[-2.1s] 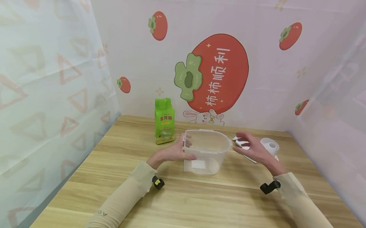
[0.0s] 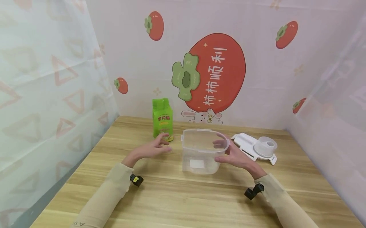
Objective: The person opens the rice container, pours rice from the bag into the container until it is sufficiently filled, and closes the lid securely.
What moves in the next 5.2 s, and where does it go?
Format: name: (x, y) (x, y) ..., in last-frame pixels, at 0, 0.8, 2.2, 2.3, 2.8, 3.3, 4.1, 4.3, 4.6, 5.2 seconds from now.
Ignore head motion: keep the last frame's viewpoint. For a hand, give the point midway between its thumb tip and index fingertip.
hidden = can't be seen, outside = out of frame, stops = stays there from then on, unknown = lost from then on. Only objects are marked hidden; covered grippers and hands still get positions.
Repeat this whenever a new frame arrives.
left hand: (170, 142) (153, 125) (163, 129) (165, 130) (166, 131) (167, 133) (168, 134) (168, 134) (168, 134) (166, 132)

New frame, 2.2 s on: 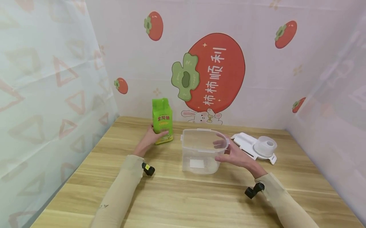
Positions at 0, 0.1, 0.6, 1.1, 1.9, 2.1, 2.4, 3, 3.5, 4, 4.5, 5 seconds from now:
green rice bag: (163, 122) (163, 122) (163, 121) (163, 122) (165, 123) (166, 123) (167, 123) (169, 121) (174, 119) (179, 120) (183, 125) (185, 127)
left hand: (163, 129) (164, 130) (166, 131) (166, 133) (168, 134) (168, 134) (168, 134) (165, 132) (166, 130) (168, 128) (169, 130) (171, 130)

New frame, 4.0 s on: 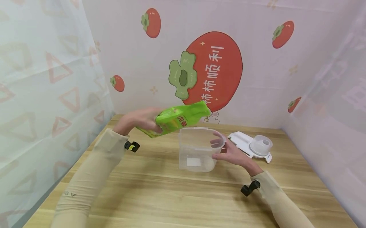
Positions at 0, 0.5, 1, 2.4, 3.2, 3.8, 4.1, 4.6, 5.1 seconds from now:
green rice bag: (177, 119) (180, 123) (182, 125) (183, 128) (186, 127) (188, 128) (189, 128) stops
left hand: (165, 127) (166, 129) (168, 129) (171, 130) (175, 128) (181, 126) (182, 125) (182, 126) (179, 130)

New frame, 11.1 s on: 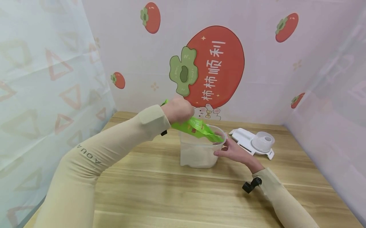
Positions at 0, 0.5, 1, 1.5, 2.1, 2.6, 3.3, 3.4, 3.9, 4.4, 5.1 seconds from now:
green rice bag: (190, 125) (192, 124) (190, 125) (192, 126) (192, 124) (195, 123) (187, 123) (187, 121) (179, 107) (166, 105) (157, 119)
left hand: (182, 120) (184, 120) (183, 121) (183, 120) (186, 119) (190, 116) (177, 123) (175, 123) (169, 113) (160, 109) (151, 119)

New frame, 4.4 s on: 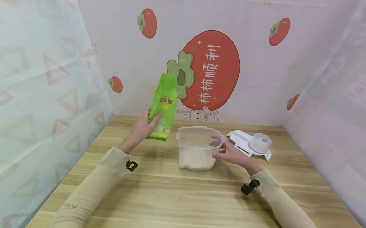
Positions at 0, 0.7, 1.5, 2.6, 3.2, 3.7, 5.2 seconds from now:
green rice bag: (163, 108) (155, 121) (149, 138) (148, 143) stops
left hand: (157, 112) (149, 122) (143, 139) (147, 140) (177, 143) (183, 141) (187, 145)
right hand: (212, 146) (211, 147) (211, 147) (213, 148) (217, 149) (232, 137) (253, 132)

